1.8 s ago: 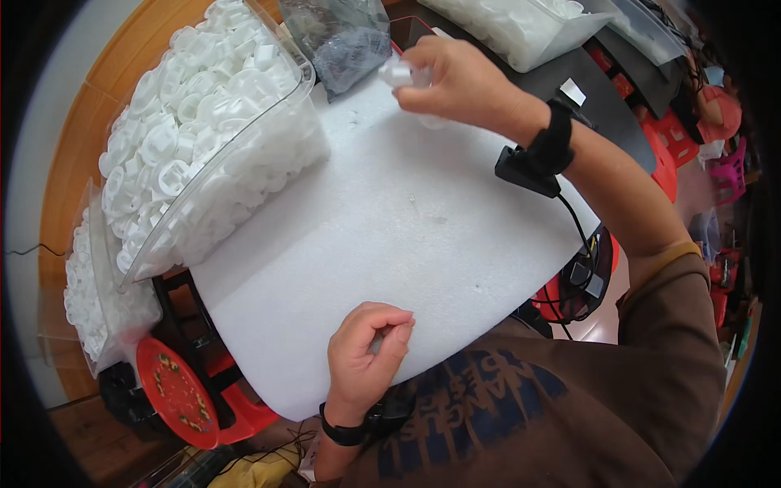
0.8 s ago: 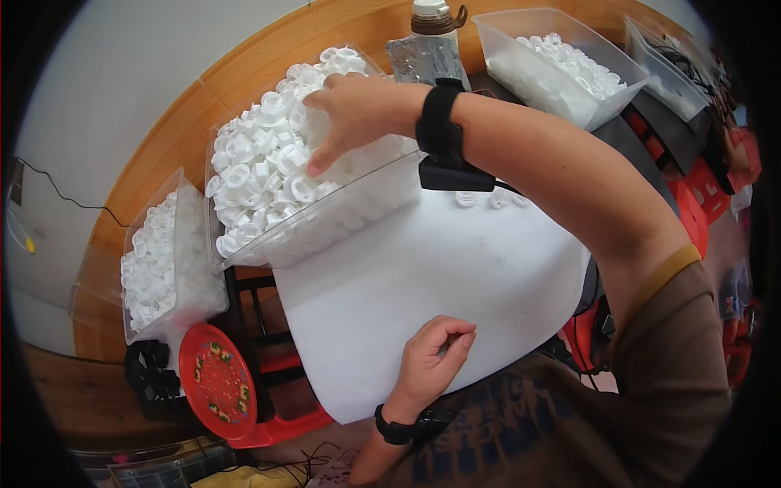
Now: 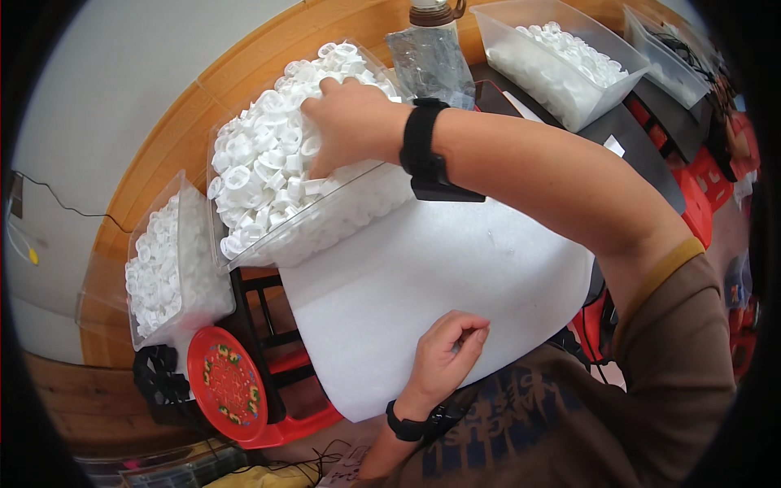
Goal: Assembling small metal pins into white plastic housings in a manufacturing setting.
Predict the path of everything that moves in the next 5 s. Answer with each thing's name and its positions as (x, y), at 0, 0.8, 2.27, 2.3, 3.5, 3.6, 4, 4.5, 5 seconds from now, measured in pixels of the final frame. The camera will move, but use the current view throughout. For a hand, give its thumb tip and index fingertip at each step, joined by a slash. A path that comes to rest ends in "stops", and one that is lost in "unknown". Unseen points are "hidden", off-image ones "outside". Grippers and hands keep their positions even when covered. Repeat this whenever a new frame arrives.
handful of white plastic housings: (315, 137) (307, 62) hidden hidden hidden hidden hidden hidden hidden
handful of white plastic housings: hidden hidden hidden hidden (297, 121) (297, 95) (422, 39) (459, 170) hidden
right hand: (326, 160)/(318, 116) (322, 76)/(327, 75) (282, 173)/(275, 100) (276, 187)/(268, 105) (313, 138)/(295, 109) (304, 118)/(289, 83) (419, 65)/(404, 29) (439, 141)/(426, 101) (327, 186)/(342, 139)

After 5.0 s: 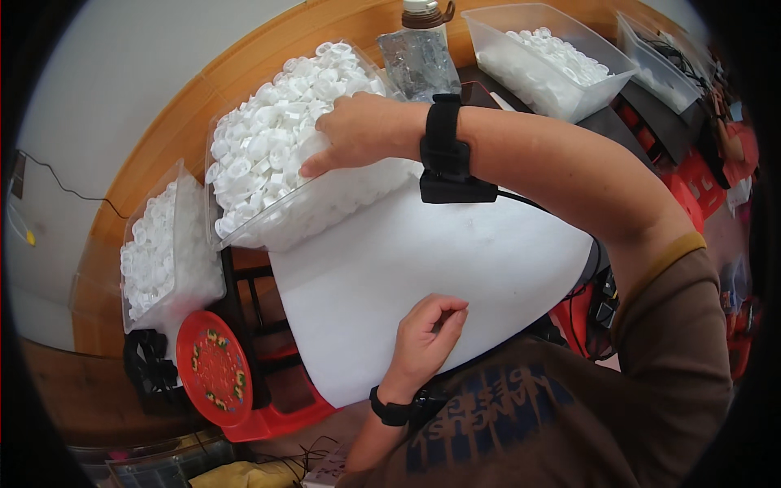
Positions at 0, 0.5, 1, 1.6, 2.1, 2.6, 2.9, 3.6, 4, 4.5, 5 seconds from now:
handful of white plastic housings: (317, 146) (321, 124) (402, 62) (478, 151) hidden hidden hidden hidden hidden hidden hidden
round white plastic housing: hidden hidden hidden (480, 137) (498, 139) (486, 150) (493, 159) (493, 175) (490, 176) (482, 180) (474, 174)
clear LED with two metal pins: hidden hidden hidden hidden (451, 192) (444, 189) (444, 189) (471, 198) (467, 195) (473, 192) (473, 188)
left hand: (459, 314)/(461, 305) (461, 316)/(462, 309) (458, 325)/(459, 316) (460, 167)/(455, 163) (441, 187)/(438, 186) (440, 190)/(439, 183) (439, 193)/(439, 180) (463, 214)/(457, 187) (461, 212)/(453, 186) (465, 209)/(463, 180) (462, 209)/(465, 180)
right hand: (317, 174)/(332, 132) (319, 154)/(318, 125) (410, 67)/(413, 60) (467, 145)/(464, 132) (482, 155)/(477, 139) (498, 146)/(456, 154) (496, 132)/(464, 161) (484, 136)/(471, 196) (483, 136)/(469, 198) (481, 146)/(455, 187) (484, 145)/(452, 170)

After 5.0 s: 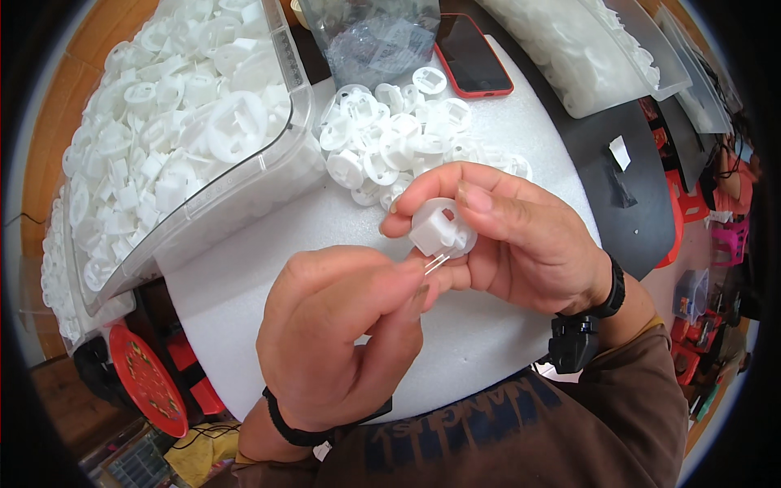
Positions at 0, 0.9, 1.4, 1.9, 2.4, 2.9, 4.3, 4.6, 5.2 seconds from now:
round white plastic housing: (442, 229) (438, 234) (443, 227) (441, 225) (435, 245) (420, 232) hidden hidden hidden
clear LED with two metal pins: (432, 265) (439, 258) (430, 252) (423, 260) (419, 269) (393, 252) hidden hidden hidden
clear LED with two metal pins: hidden hidden hidden hidden hidden hidden (416, 261) (421, 271) (431, 258)
left hand: (405, 289)/(418, 264) (395, 279)/(420, 266) (403, 284)/(413, 266) (414, 275)/(403, 240) (414, 276)/(410, 263) (392, 264)/(376, 246) (407, 270)/(412, 252) (405, 270)/(409, 264) (420, 272)/(418, 261)
right hand: (479, 175)/(399, 200) (471, 182)/(403, 204) (488, 236)/(425, 190) (476, 238)/(423, 190) (449, 288)/(416, 216) (443, 281)/(410, 197) (521, 128)/(521, 111) (513, 185)/(510, 154) (520, 183)/(503, 159)

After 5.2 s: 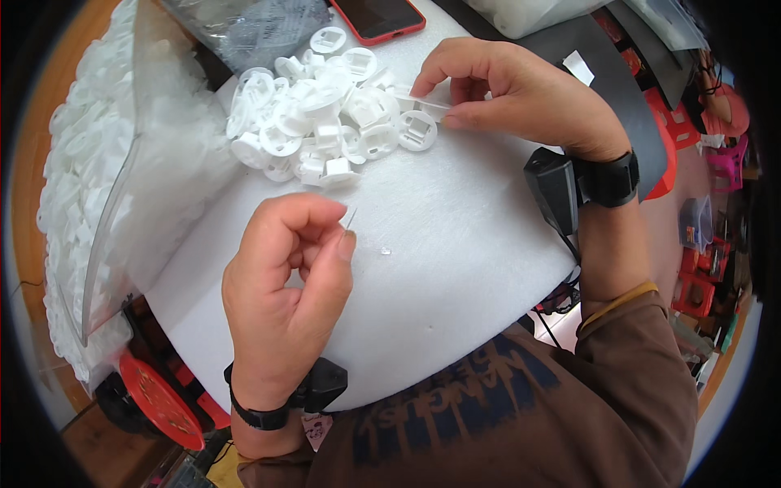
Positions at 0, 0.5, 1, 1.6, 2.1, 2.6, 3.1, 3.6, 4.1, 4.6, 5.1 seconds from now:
round white plastic housing: (437, 107) (377, 76) (105, 274) (126, 240) (122, 275) (102, 287) (108, 286) (115, 280) (122, 264) stops
clear LED with two metal pins: (350, 220) (307, 249) (213, 252) (253, 253) (261, 268) (270, 265) (257, 268) (256, 266) (290, 277) (296, 270) (290, 264)
left hand: (340, 237)/(335, 225) (279, 275)/(288, 221) (189, 278)/(199, 229) (239, 278)/(229, 247) (244, 286)/(229, 263) (263, 277)/(234, 261) (219, 296)/(234, 263) (238, 292)/(231, 265) (291, 292)/(247, 271) (296, 285)/(253, 273) (279, 282)/(258, 262)
right hand: (455, 117)/(428, 96) (435, 59)/(389, 30) (303, 215)/(243, 132) (339, 201)/(268, 142) (342, 228)/(269, 158) (335, 240)/(267, 157) (337, 248)/(272, 160) (338, 248)/(273, 162) (325, 164)/(268, 163) (326, 180)/(270, 166) (320, 202)/(273, 171)

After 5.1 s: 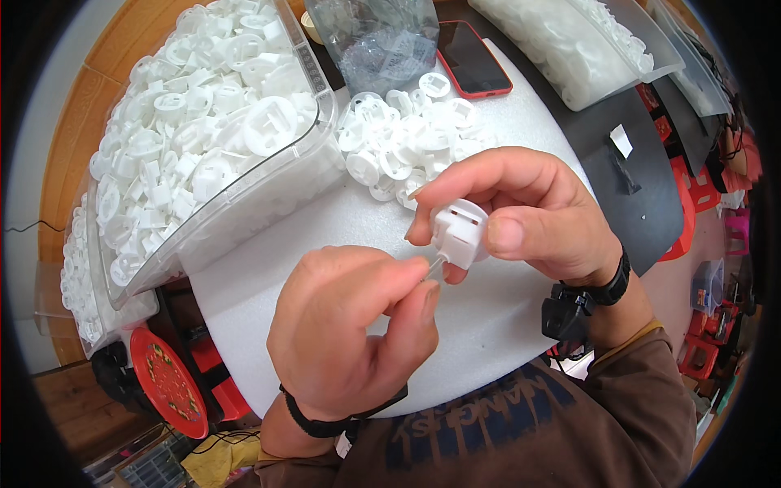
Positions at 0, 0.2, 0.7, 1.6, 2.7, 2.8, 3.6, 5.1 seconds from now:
round white plastic housing: (460, 233) (458, 227) (451, 231) (445, 217) (436, 231) (436, 231) (418, 225) hidden
clear LED with two metal pins: (433, 267) (434, 262) (426, 256) (418, 256) (419, 258) (419, 258) hidden hidden
left hand: (410, 282)/(415, 261) (420, 275)/(420, 257) (399, 259)/(402, 252) (409, 270)/(393, 250) (408, 272)/(402, 254) (409, 272)/(403, 255) (377, 238)/(370, 211) (447, 291)/(457, 277)
right hand: (500, 225)/(422, 193) (490, 204)/(416, 199) (456, 179)/(418, 222) (469, 247)/(413, 206) (449, 246)/(427, 235) (449, 247)/(427, 236) (439, 270)/(424, 211) (509, 184)/(497, 155)

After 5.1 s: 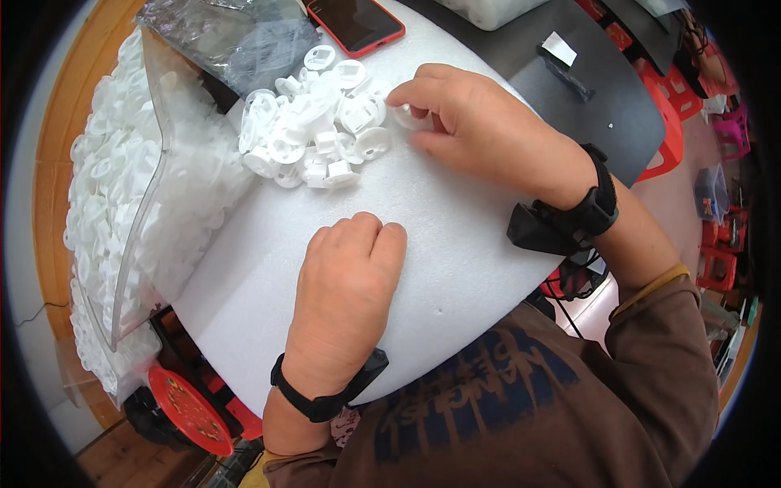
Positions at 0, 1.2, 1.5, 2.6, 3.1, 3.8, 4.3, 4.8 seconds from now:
round white plastic housing: (410, 115) (284, 197) (280, 212) (280, 225) (321, 202) (320, 209) (317, 210) (311, 205)
clear LED with two metal pins: hidden (241, 241) (244, 242) (243, 261) (265, 262) (275, 257) (293, 250) (287, 263)
left hand: (385, 260)/(389, 243) (232, 262)/(211, 242) (235, 270)/(209, 246) (253, 289)/(208, 269) (268, 284)/(218, 268) (259, 281)/(235, 265) (296, 276)/(243, 259) (291, 277)/(243, 267)
right hand: (423, 128)/(399, 102) (309, 162)/(251, 167) (310, 173)/(257, 177) (308, 210)/(252, 198) (306, 111)/(268, 215) (290, 112)/(282, 231) (286, 116)/(281, 231) (288, 119)/(275, 221)

